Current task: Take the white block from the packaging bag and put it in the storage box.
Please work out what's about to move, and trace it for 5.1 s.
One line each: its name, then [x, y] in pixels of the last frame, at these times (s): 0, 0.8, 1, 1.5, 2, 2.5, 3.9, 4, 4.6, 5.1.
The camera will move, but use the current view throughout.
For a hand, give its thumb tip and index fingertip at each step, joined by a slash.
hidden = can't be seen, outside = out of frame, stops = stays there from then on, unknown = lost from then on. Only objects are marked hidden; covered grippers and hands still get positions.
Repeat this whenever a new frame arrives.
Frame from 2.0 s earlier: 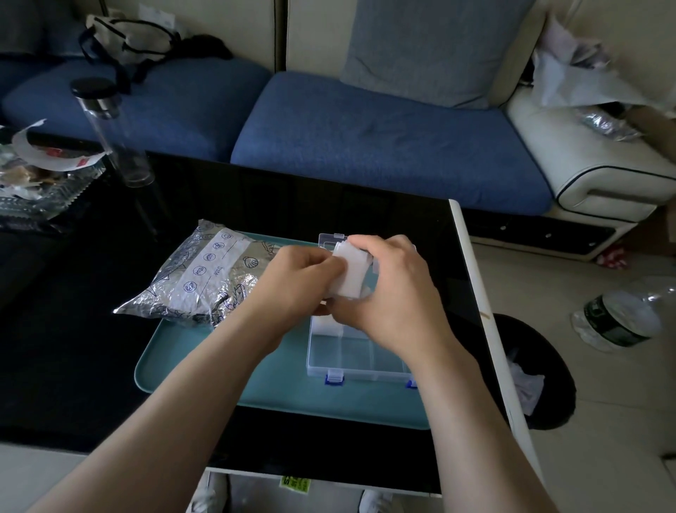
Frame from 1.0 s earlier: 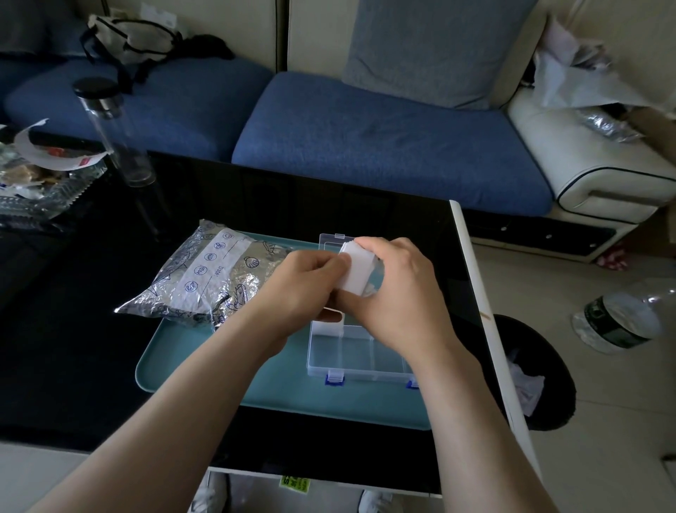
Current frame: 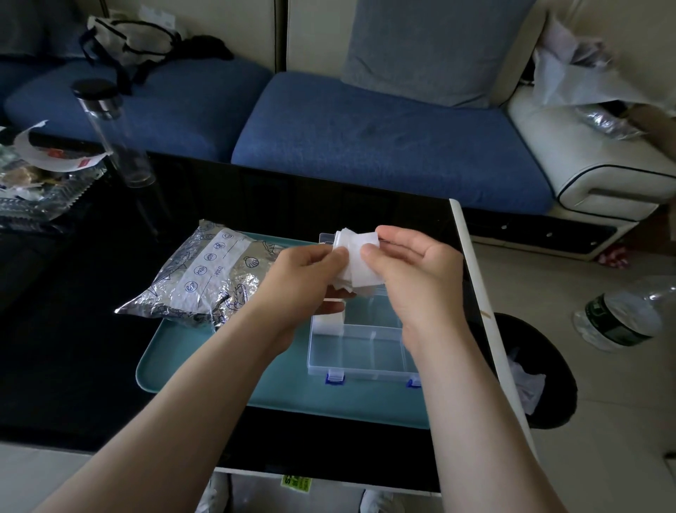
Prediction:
thin stack of white pads: hidden [366, 250] [365, 249] [369, 263] [362, 308] [353, 320] [356, 330] stops
stack of white pads: [354, 259] [360, 258] [357, 257] [306, 255] [308, 248] [307, 253] [333, 248] [334, 253] [353, 281] [337, 272]
left hand: [343, 249]/[357, 266] [363, 249]/[380, 263] [356, 249]/[371, 263] [307, 272]/[315, 244] [301, 311]/[315, 274] [305, 316]/[312, 279] [326, 258]/[328, 244] [328, 262]/[332, 249] [345, 286]/[354, 268] [321, 262]/[344, 266]
right hand: [366, 245]/[377, 225] [382, 229]/[388, 220] [374, 236]/[381, 221] [379, 255]/[376, 242] [374, 298]/[379, 284] [372, 315]/[374, 313] [358, 259]/[354, 245] [368, 253]/[360, 251] [397, 238]/[392, 230] [360, 262]/[360, 254]

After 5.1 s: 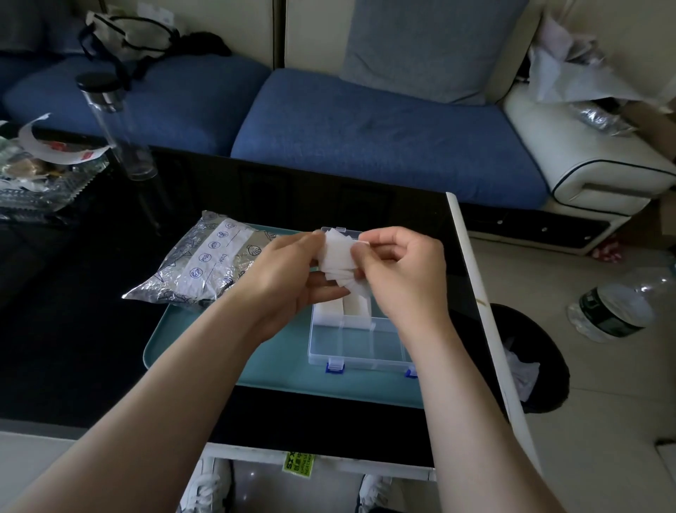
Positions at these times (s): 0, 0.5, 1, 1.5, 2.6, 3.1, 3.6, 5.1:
stack of white pads: [338, 257] [335, 253] [338, 247] [345, 245] [343, 261] [343, 263] [346, 264] [333, 266]
left hand: [322, 248]/[344, 251] [332, 274]/[341, 249] [331, 249]/[343, 237] [327, 239]/[340, 236] [336, 261]/[345, 254] [330, 275]/[333, 284] [318, 293]/[350, 269] [324, 230]/[352, 260]
right hand: [360, 247]/[360, 239] [341, 255]/[352, 237] [352, 244]/[352, 236] [372, 243]/[366, 233] [325, 285]/[344, 216] [343, 270]/[337, 245] [365, 260]/[364, 235] [316, 294]/[324, 234]

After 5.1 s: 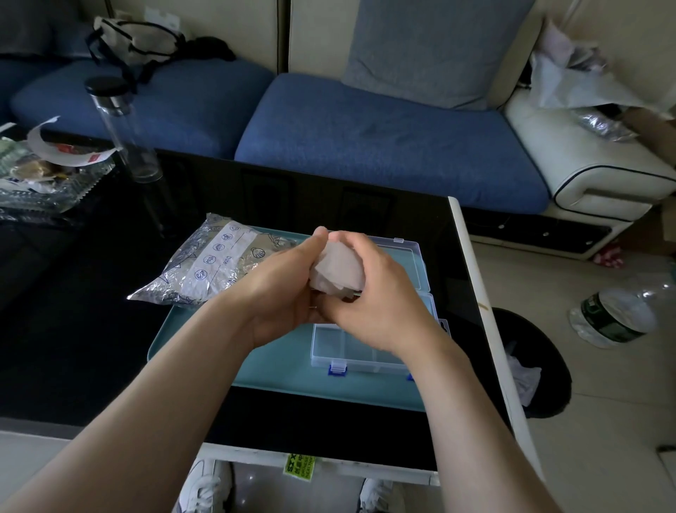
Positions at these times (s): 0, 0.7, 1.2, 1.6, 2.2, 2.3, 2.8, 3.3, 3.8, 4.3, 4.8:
stack of white pads: [337, 269] [334, 260] [335, 258] [331, 261] [336, 263] [335, 265] [337, 272] [337, 268] [341, 269] [361, 272] [356, 266]
left hand: [328, 234]/[356, 264] [325, 233]/[357, 262] [329, 235]/[362, 263] [316, 225]/[361, 260] [325, 230]/[362, 261] [327, 230]/[361, 262] [344, 234]/[368, 271] [355, 237]/[368, 280] [345, 224]/[368, 270] [348, 270]/[361, 286] [349, 273]/[345, 291]
right hand: [320, 297]/[329, 237] [320, 284]/[335, 232] [315, 287]/[335, 232] [315, 288]/[329, 230] [311, 288]/[336, 215] [310, 292]/[335, 218] [319, 296]/[329, 246] [349, 276]/[322, 252] [349, 263]/[335, 243] [372, 263]/[363, 254] [368, 264]/[370, 253]

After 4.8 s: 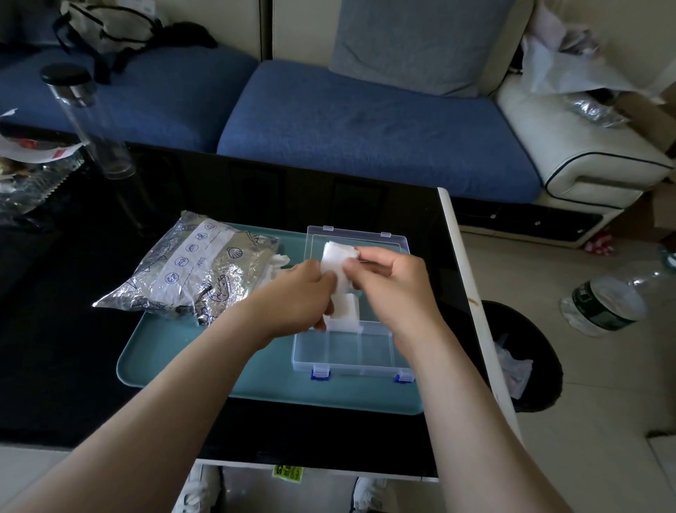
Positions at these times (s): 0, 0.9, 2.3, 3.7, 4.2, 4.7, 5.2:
silver foil packaging bag: [190, 268] [190, 268] [166, 268] [166, 276] [164, 274] [164, 270] [176, 272]
stack of white pads: [338, 265] [339, 309] stops
stack of white pads: hidden hidden hidden [266, 269] [277, 268] [306, 233] [325, 223]
left hand: [330, 273]/[327, 291] [314, 314]/[321, 292] [238, 282]/[221, 242] [262, 329]/[258, 275] [269, 297]/[258, 265] [280, 258]/[288, 248] [325, 232]/[334, 228]
right hand: [350, 262]/[352, 250] [356, 300]/[362, 296] [266, 277]/[260, 246] [279, 261]/[276, 252] [299, 260]/[284, 262] [325, 234]/[315, 224] [345, 236]/[347, 215]

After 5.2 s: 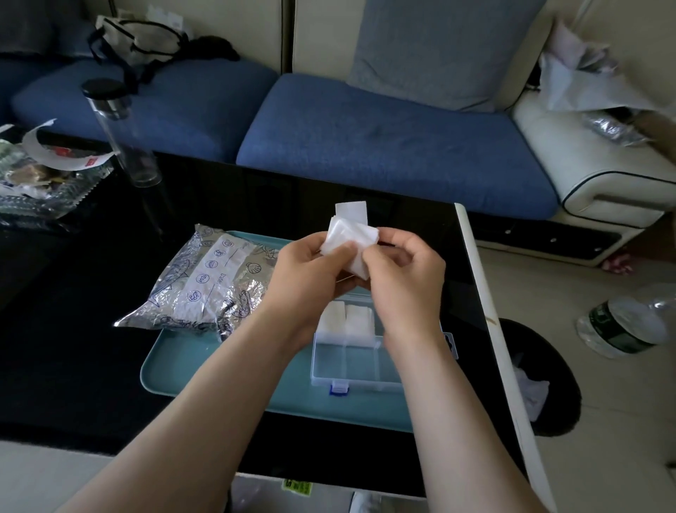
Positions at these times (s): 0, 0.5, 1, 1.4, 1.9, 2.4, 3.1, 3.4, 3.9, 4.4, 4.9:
stack of white pads: [350, 240] [354, 263] [344, 264] [335, 260] [347, 259] [350, 256] [328, 257] [342, 260] [347, 282] [332, 277] [357, 267]
left hand: [349, 248]/[358, 245] [358, 270]/[350, 265] [344, 263]/[338, 254] [315, 256]/[335, 252] [333, 256]/[352, 253] [341, 256]/[351, 254] [316, 252]/[325, 251] [324, 247]/[344, 256] [336, 283]/[353, 282] [327, 289]/[339, 274] [355, 270]/[371, 270]
right hand: [369, 253]/[372, 233] [375, 258]/[368, 258] [432, 237]/[428, 229] [348, 258]/[352, 255] [349, 253]/[364, 249] [357, 254]/[363, 247] [395, 239]/[396, 230] [352, 266]/[354, 261] [328, 302]/[346, 252] [338, 286]/[347, 254] [355, 272]/[351, 268]

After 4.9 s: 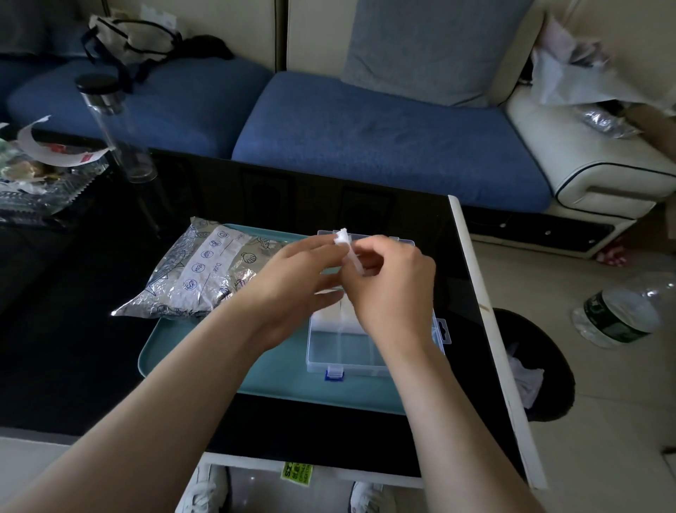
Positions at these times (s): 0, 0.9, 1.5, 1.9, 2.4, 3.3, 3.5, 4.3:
silver foil packaging bag: [199, 272] [199, 272] [199, 272] [199, 272] [199, 272] [199, 272] [202, 271] [182, 272]
stack of white pads: [349, 252] [330, 259] [332, 267] [339, 271] [359, 296] [345, 306] stops
left hand: [347, 254]/[363, 255] [316, 262]/[336, 250] [327, 257]/[346, 258] [326, 277]/[329, 267] [325, 316]/[338, 292] [331, 294]/[344, 284] [288, 274]/[277, 244] [237, 277]/[226, 244]
right hand: [347, 257]/[343, 253] [369, 238]/[377, 226] [346, 258]/[347, 250] [352, 271]/[356, 288] [374, 294]/[369, 296] [366, 305]/[355, 306] [366, 290]/[355, 293] [282, 270]/[298, 238]

